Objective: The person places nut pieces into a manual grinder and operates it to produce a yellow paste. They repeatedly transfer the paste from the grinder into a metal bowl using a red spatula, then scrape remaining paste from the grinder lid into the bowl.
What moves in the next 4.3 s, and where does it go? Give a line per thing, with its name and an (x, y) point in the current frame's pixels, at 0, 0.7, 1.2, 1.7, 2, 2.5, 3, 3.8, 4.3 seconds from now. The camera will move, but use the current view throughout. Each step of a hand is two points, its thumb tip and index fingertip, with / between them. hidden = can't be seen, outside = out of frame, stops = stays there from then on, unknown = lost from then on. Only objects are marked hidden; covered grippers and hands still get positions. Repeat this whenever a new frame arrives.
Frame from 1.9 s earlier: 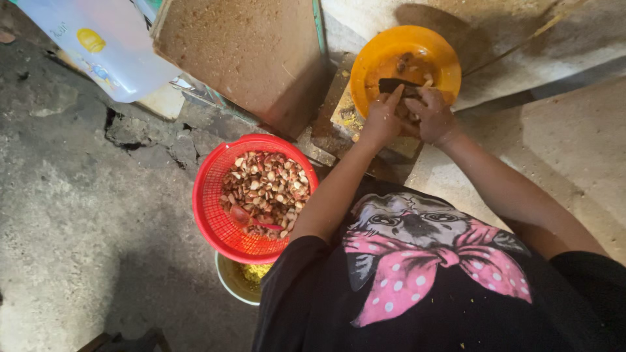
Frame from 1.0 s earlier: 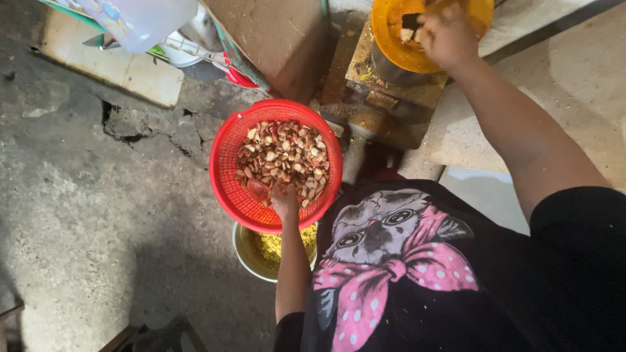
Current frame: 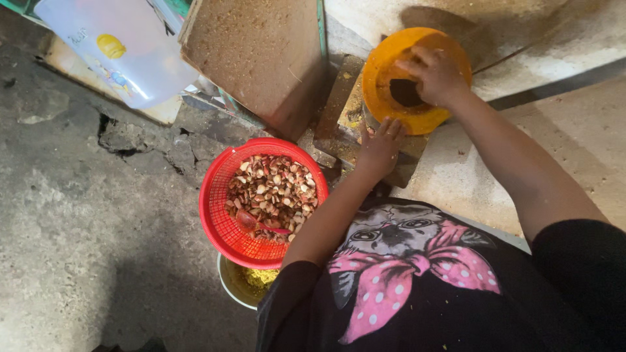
handful of nut pieces: hidden hidden hidden hidden hidden (280, 190) (260, 175) (245, 206) (453, 51)
left hand: (392, 151)/(402, 127) (371, 169)/(366, 142) (304, 212)/(289, 209) (287, 197)/(282, 195) (275, 189)/(277, 193) (263, 184)/(251, 197) (250, 177)/(256, 177) (239, 203)/(244, 191) (459, 52)/(442, 36)
right hand: (419, 84)/(401, 65) (438, 78)/(429, 76) (432, 78)/(427, 71) (349, 168)/(350, 157) (312, 174)/(320, 152) (270, 171)/(281, 155) (254, 176)/(257, 174) (248, 199)/(247, 184) (475, 48)/(477, 24)

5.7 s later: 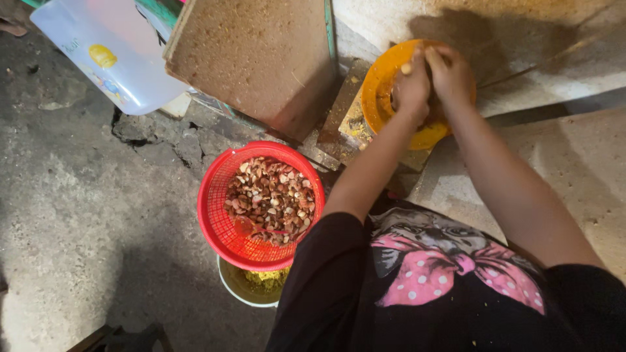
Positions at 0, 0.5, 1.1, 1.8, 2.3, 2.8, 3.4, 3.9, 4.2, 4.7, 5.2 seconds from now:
handful of nut pieces: (421, 70) (420, 75) (419, 85) (419, 85) (419, 86) (419, 83) (421, 81) (417, 75) (417, 74) (412, 71) (415, 69)
left hand: (417, 50)/(414, 67) (409, 46)/(419, 54) (418, 55)/(415, 66) (415, 67)/(402, 69) (415, 68)/(402, 69) (413, 68)/(403, 67) (414, 70)/(401, 65) (411, 72)/(403, 60) (410, 73)/(398, 59) (399, 77)/(389, 63) (399, 85)/(397, 80)
right hand: (429, 52)/(433, 52) (421, 60)/(421, 47) (424, 79)/(426, 58) (414, 95)/(425, 59) (417, 105)/(425, 62) (417, 132)/(427, 64) (429, 120)/(427, 65) (426, 104)/(428, 62) (419, 124)/(423, 65) (411, 110)/(418, 64) (400, 125)/(416, 65)

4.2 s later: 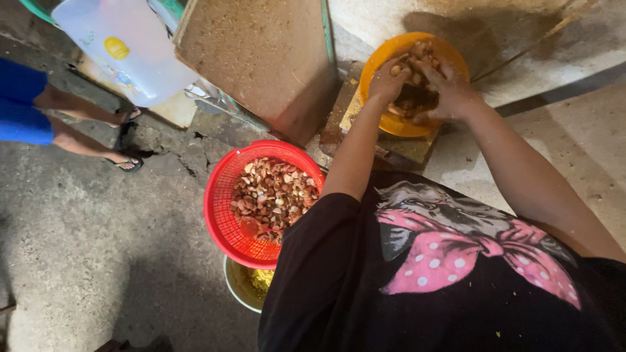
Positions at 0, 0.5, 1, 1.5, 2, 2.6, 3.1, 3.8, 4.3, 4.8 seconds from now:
left hand: (408, 70)/(396, 57) (398, 73)/(387, 61) (398, 82)/(396, 78) (394, 99)/(391, 77) (398, 104)/(393, 72) (413, 130)/(400, 91) (408, 124)/(399, 93) (413, 117)/(403, 87) (403, 108)/(397, 82) (427, 133)/(407, 79)
right hand: (419, 119)/(421, 60) (411, 105)/(416, 60) (400, 120)/(413, 61) (412, 105)/(413, 65) (425, 103)/(414, 73) (420, 111)/(414, 88) (419, 122)/(419, 101) (412, 104)/(412, 92) (410, 99)/(406, 89) (409, 88)/(404, 69)

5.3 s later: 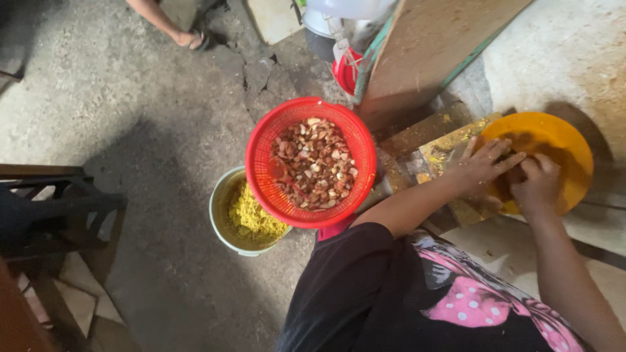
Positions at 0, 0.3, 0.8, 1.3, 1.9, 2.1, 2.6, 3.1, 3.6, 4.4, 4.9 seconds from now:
handful of nut pieces: hidden hidden hidden hidden hidden hidden (349, 165) (342, 168) (350, 149) (472, 122) (527, 151)
left hand: (496, 203)/(520, 154) (469, 180)/(468, 147) (327, 182)/(320, 177) (334, 206)/(328, 198) (355, 220)/(350, 198) (359, 204)/(351, 193) (333, 167)/(357, 178) (324, 164)/(336, 165) (335, 146)/(358, 148) (462, 112)/(472, 115) (533, 126)/(534, 138)
right hand: (512, 168)/(517, 162) (517, 181)/(523, 173) (447, 180)/(447, 175) (358, 169)/(364, 168) (331, 186)/(348, 157) (332, 186)/(345, 156) (339, 165)/(355, 158) (335, 169)/(344, 163) (345, 151)/(352, 146) (479, 119)/(488, 111) (547, 132)/(548, 128)

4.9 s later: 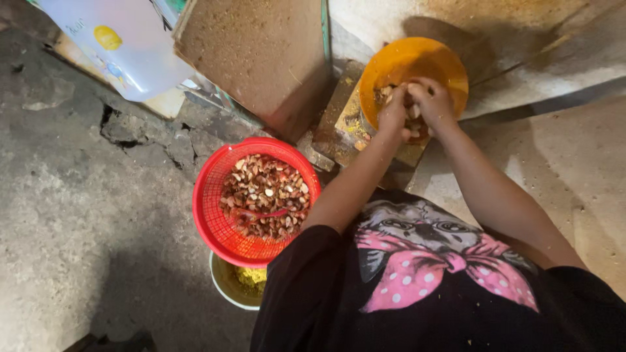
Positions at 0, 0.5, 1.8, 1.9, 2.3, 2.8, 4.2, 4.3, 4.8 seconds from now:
handful of nut pieces: (411, 106) (416, 95) (410, 119) (408, 121) (410, 120) (402, 119) (411, 129) (413, 127) (406, 123)
left hand: (402, 83)/(411, 90) (411, 85)/(417, 85) (398, 99)/(396, 105) (395, 100)/(399, 105) (397, 114)/(388, 102) (397, 120)/(392, 101) (403, 125)/(398, 102) (406, 123)/(400, 101) (390, 97)/(389, 65)
right hand: (411, 85)/(412, 80) (434, 85)/(430, 83) (402, 116)/(410, 101) (399, 127)/(407, 107) (413, 121)/(411, 115) (407, 128)/(408, 112) (419, 130)/(410, 117) stops

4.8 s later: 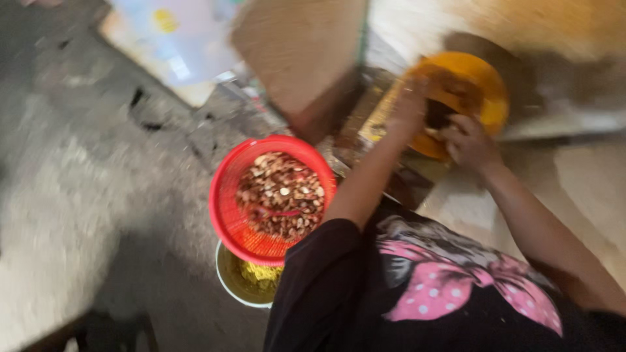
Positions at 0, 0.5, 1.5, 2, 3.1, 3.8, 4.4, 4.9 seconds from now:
red plastic spatula: (271, 212) (271, 212) (271, 212) (271, 212) (271, 212) (271, 212) (271, 212) (263, 226)
handful of nut pieces: (436, 135) (441, 123) (428, 128) (431, 144) hidden hidden hidden hidden
left hand: (422, 106)/(425, 74) (434, 134)/(433, 112) (410, 133)/(412, 122) (421, 142)/(426, 125) (291, 231)/(281, 221) (240, 203)/(242, 194) (230, 168)/(229, 162) (258, 200)/(248, 188)
right hand: (451, 142)/(444, 131) (455, 129)/(452, 119) (438, 134)/(450, 116) (443, 117)/(444, 98) (359, 194)/(350, 179) (248, 185)/(250, 167) (233, 169)/(237, 160) (277, 232)/(278, 227)

